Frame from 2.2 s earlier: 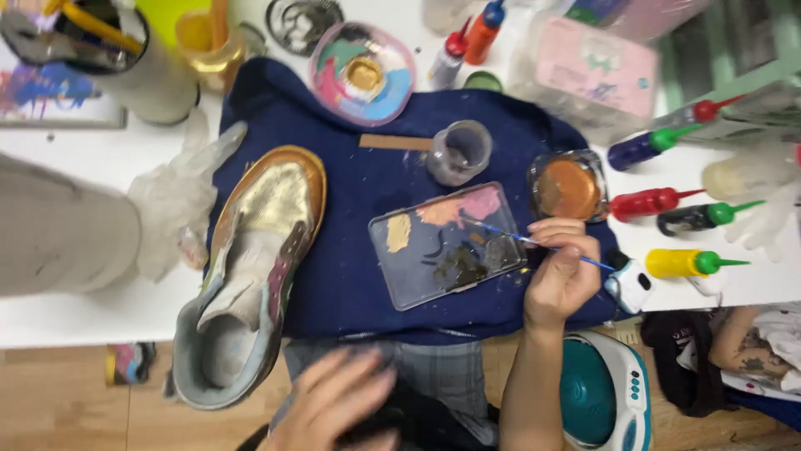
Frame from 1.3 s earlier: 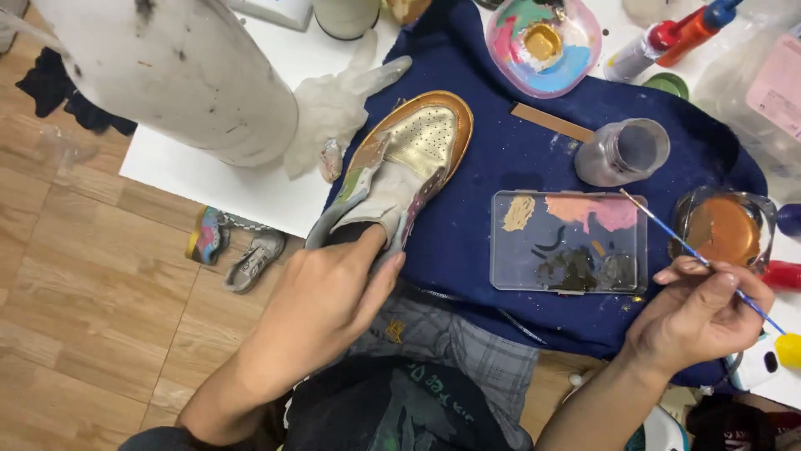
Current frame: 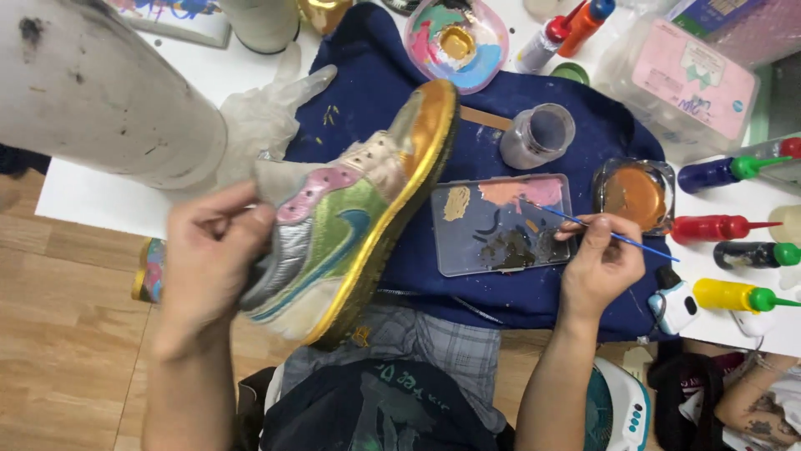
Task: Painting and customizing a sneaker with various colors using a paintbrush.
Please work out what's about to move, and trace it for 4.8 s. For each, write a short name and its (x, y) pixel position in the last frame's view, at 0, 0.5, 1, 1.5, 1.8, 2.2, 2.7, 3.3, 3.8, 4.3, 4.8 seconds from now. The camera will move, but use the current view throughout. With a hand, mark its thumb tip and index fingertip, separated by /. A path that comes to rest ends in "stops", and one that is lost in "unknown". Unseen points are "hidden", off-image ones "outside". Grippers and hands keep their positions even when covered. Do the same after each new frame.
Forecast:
multicolored gold-toed sneaker: (353, 219) (384, 200) (396, 201) (403, 202) (402, 205) (393, 209) (402, 205) (408, 201) (406, 200) (402, 199) (412, 197)
thin blue paintbrush: (598, 229) (596, 235) (587, 237) (587, 236) (594, 239) (589, 239) (589, 237) (594, 243) (587, 241) (603, 230) (516, 183)
left hand: (271, 209)/(254, 241) (322, 206)/(321, 176) (327, 207)/(352, 216) (344, 212)/(356, 218) (348, 223)/(343, 236) (344, 240)/(334, 240) (358, 243)/(357, 215) (361, 239)/(349, 222) (361, 239)/(350, 229) (364, 243)/(354, 227) (369, 242)/(363, 224)
right hand: (602, 217)/(593, 223) (592, 216)/(576, 225) (589, 226)/(582, 230) (597, 225)/(584, 233) (599, 228)/(586, 234) (594, 230)/(579, 235) (592, 226)/(578, 231) (597, 232)/(586, 236) (590, 230)/(579, 233) (627, 224)/(605, 231) (540, 161)/(519, 184)

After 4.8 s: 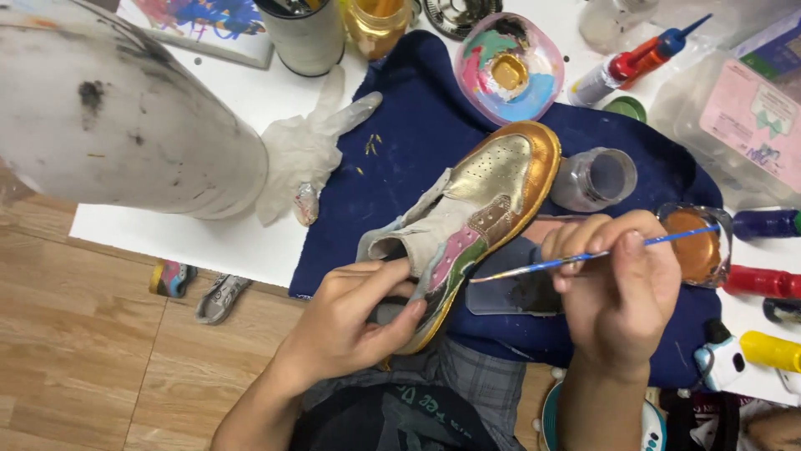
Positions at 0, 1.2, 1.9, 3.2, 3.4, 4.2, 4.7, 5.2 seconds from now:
thin blue paintbrush: (593, 254) (561, 237) (567, 243) (565, 231) (571, 223) (569, 233) stops
right hand: (626, 237)/(596, 255) (567, 224)/(550, 237) (580, 227)/(560, 245) (570, 216)/(552, 234) (581, 207)/(560, 226) (581, 213)/(561, 232) (588, 215)/(564, 232) (586, 218)/(565, 235)

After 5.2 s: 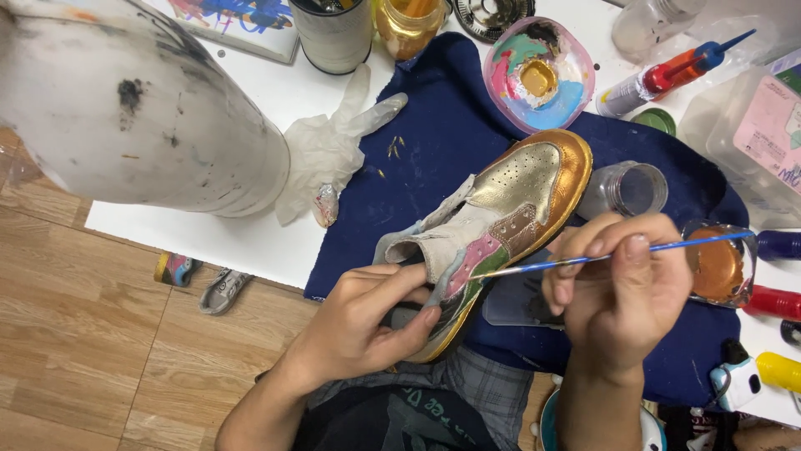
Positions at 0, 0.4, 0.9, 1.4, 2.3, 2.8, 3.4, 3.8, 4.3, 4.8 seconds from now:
thin blue paintbrush: (611, 256) (626, 250) (721, 275) (704, 276) (670, 275) (674, 280) (664, 300) (631, 290) (586, 273) (588, 278)
left hand: (439, 308)/(433, 285) (437, 306)/(435, 280) (415, 294)/(414, 262) (422, 297)/(395, 301) (429, 307)/(410, 304) (433, 306)/(416, 303) (438, 307)/(427, 294) (443, 309)/(436, 292) (443, 310)/(441, 285) (442, 309)/(441, 284)
right hand: (628, 238)/(601, 253) (644, 238)/(619, 248) (800, 290)/(761, 292) (715, 262)/(698, 271) (679, 262)/(657, 267) (679, 270)/(663, 269) (662, 286)/(643, 285) (661, 284)/(628, 290) (600, 264)/(575, 272) (603, 267)/(576, 275)

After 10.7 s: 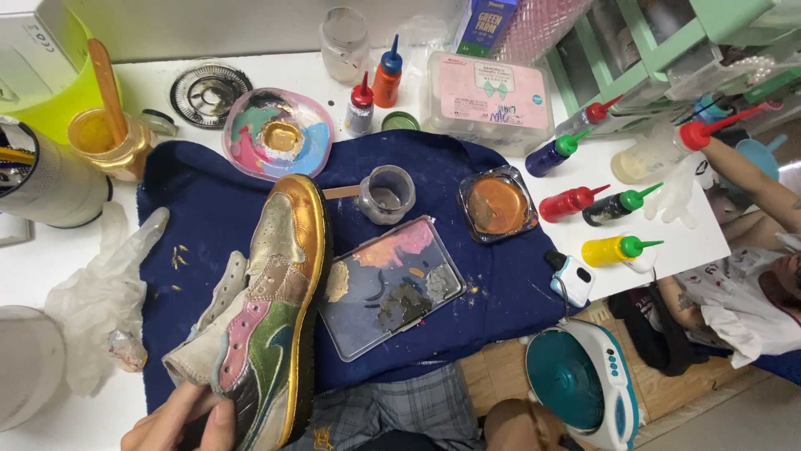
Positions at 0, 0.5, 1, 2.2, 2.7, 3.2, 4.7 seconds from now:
thin blue paintbrush: hidden (610, 319) (667, 222) outside outside outside outside
left hand: (224, 401)/(225, 377) (227, 395)/(225, 376) (231, 391)/(225, 364) (232, 396)/(231, 354) stops

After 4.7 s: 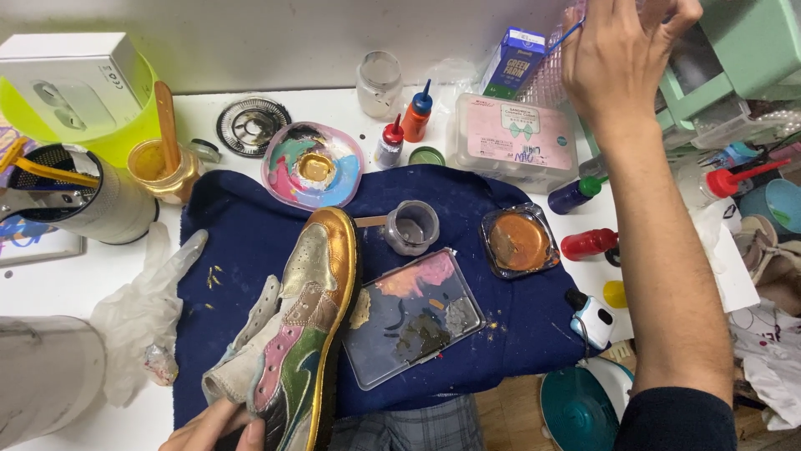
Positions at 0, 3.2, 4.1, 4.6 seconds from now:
multicolored gold-toed sneaker: (288, 336) (300, 432) outside outside
thin blue paintbrush: (573, 30) hidden (549, 371) (690, 428)
left hand: (258, 420)/(258, 382) outside outside outside
right hand: (585, 14)/outside (596, 307)/(626, 272) (461, 419)/(534, 346) outside/(657, 412)

